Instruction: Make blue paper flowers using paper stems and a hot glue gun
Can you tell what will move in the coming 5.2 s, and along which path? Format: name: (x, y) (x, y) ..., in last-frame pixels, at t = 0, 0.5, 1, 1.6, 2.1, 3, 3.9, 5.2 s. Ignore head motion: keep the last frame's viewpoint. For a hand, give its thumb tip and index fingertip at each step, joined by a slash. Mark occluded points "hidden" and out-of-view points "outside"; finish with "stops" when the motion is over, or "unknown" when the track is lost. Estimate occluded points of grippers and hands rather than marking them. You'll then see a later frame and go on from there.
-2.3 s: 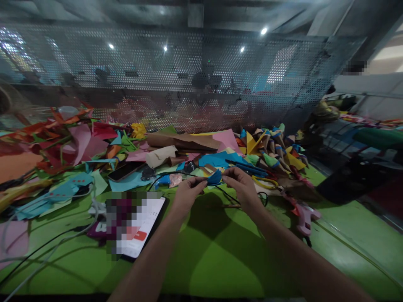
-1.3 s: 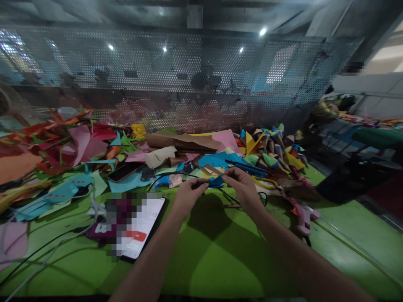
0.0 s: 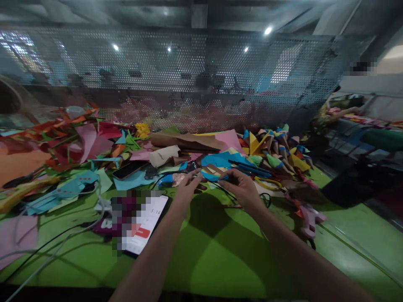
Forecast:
blue folded paper petal: (212, 177) (212, 181) (215, 179) (213, 178) (221, 177) (219, 177) (217, 183) (211, 190)
brown rolled paper stem: (182, 159) (182, 159) (182, 159) (182, 159) (182, 159) (182, 159) (180, 159) (216, 183)
left hand: (203, 174)/(202, 171) (211, 182)/(210, 179) (220, 188)/(217, 181) (210, 179)/(208, 177) (213, 181)/(213, 179) (214, 181)/(211, 176) (181, 161)/(173, 153) (217, 191)/(208, 168)

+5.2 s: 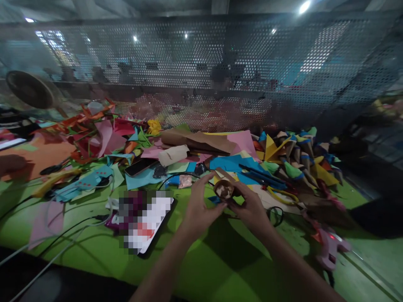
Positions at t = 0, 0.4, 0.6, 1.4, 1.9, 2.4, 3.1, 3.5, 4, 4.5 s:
blue folded paper petal: (217, 200) (221, 196) (222, 197) (219, 198) (220, 201) (222, 205) (214, 188) (217, 190) (221, 191) (228, 191)
brown rolled paper stem: (224, 190) (200, 186) (188, 184) (201, 191) (203, 195) (208, 202) (199, 193) (208, 200) (214, 205) (211, 197)
left hand: (223, 202)/(216, 176) (209, 190)/(206, 180) (200, 186)/(194, 179) (216, 197)/(213, 194) (218, 207)/(215, 198) (213, 206)/(214, 202) (219, 195)/(209, 195) (225, 203)/(219, 191) (221, 210)/(222, 192) (225, 210)/(218, 187)
right hand: (226, 199)/(222, 187) (226, 197)/(222, 182) (228, 201)/(224, 182) (236, 203)/(229, 204) (226, 207)/(216, 191) (225, 203)/(220, 201) (224, 201)/(220, 195) (224, 199)/(221, 191) (225, 205)/(223, 201) (226, 199)/(230, 196)

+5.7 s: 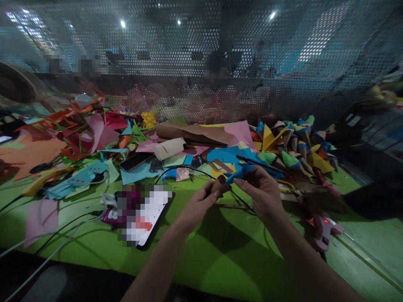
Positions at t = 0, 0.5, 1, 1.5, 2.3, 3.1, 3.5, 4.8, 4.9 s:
blue folded paper petal: (238, 174) (232, 179) (230, 179) (218, 185) (216, 184) (216, 184) (213, 186) (203, 180) (202, 180)
brown rolled paper stem: (219, 185) (218, 187) (217, 186) (211, 189) hidden hidden hidden hidden hidden
left hand: (222, 191)/(223, 183) (223, 195)/(220, 183) (221, 190)/(219, 181) (221, 190)/(219, 186) (215, 185)/(219, 179) (209, 182)/(210, 177) (214, 184)/(214, 178) (201, 178)/(202, 173) (202, 178)/(202, 173)
right hand: (234, 179)/(240, 175) (230, 184)/(234, 180) (228, 185)/(232, 184) (222, 190)/(218, 189) (223, 190)/(224, 193) (222, 192)/(221, 194) (222, 192)/(218, 189) (214, 204)/(208, 198) (213, 205)/(207, 197)

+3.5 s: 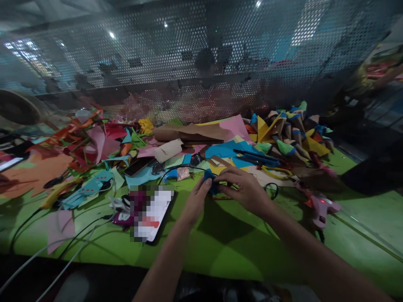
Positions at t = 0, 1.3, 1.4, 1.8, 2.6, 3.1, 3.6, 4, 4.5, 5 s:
blue folded paper petal: (210, 180) (201, 176) (201, 176) (203, 176) (212, 175) (215, 176) (218, 174) (216, 182) (218, 183) (218, 187)
left hand: (211, 178)/(212, 173) (199, 174)/(201, 170) (199, 174)/(200, 170) (203, 174)/(204, 168) (212, 180)/(214, 179) (215, 182)/(217, 182) (205, 175)/(214, 177) (204, 175)/(215, 182) (211, 177)/(217, 176) (213, 182)/(219, 182)
right hand: (219, 185)/(215, 182) (212, 196)/(206, 191) (211, 197)/(206, 191) (215, 189)/(211, 178) (221, 183)/(216, 185) (220, 187)/(218, 190) (221, 183)/(219, 183) (221, 184)/(218, 186) (222, 187)/(221, 191) (218, 191)/(215, 195)

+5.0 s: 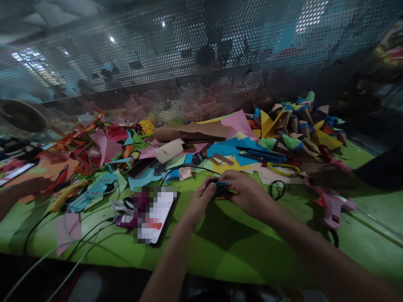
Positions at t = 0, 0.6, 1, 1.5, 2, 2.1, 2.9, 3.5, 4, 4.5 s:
blue folded paper petal: (220, 187) (215, 186) (212, 187) (215, 192) (211, 191) (210, 190) (214, 192) (210, 197) (215, 197) (213, 196)
pink hot glue gun: (333, 207) (333, 207) (333, 207) (333, 207) (333, 207) (333, 207) (333, 207) (334, 208) (359, 201) hidden
left hand: (215, 182)/(221, 181) (221, 186)/(222, 181) (216, 184)/(218, 181) (222, 194)/(220, 186) (217, 196)/(216, 182) (215, 194)/(215, 183) (219, 195)/(216, 181) (216, 199)/(215, 184) (221, 204)/(213, 179) (219, 204)/(214, 179)
right hand: (221, 191)/(218, 195) (217, 193)/(216, 196) (227, 186)/(216, 184) (225, 184)/(221, 188) (224, 183)/(221, 184) (224, 183)/(219, 183) (231, 176)/(224, 171) (340, 207)/(347, 220) (345, 204)/(362, 202) unknown

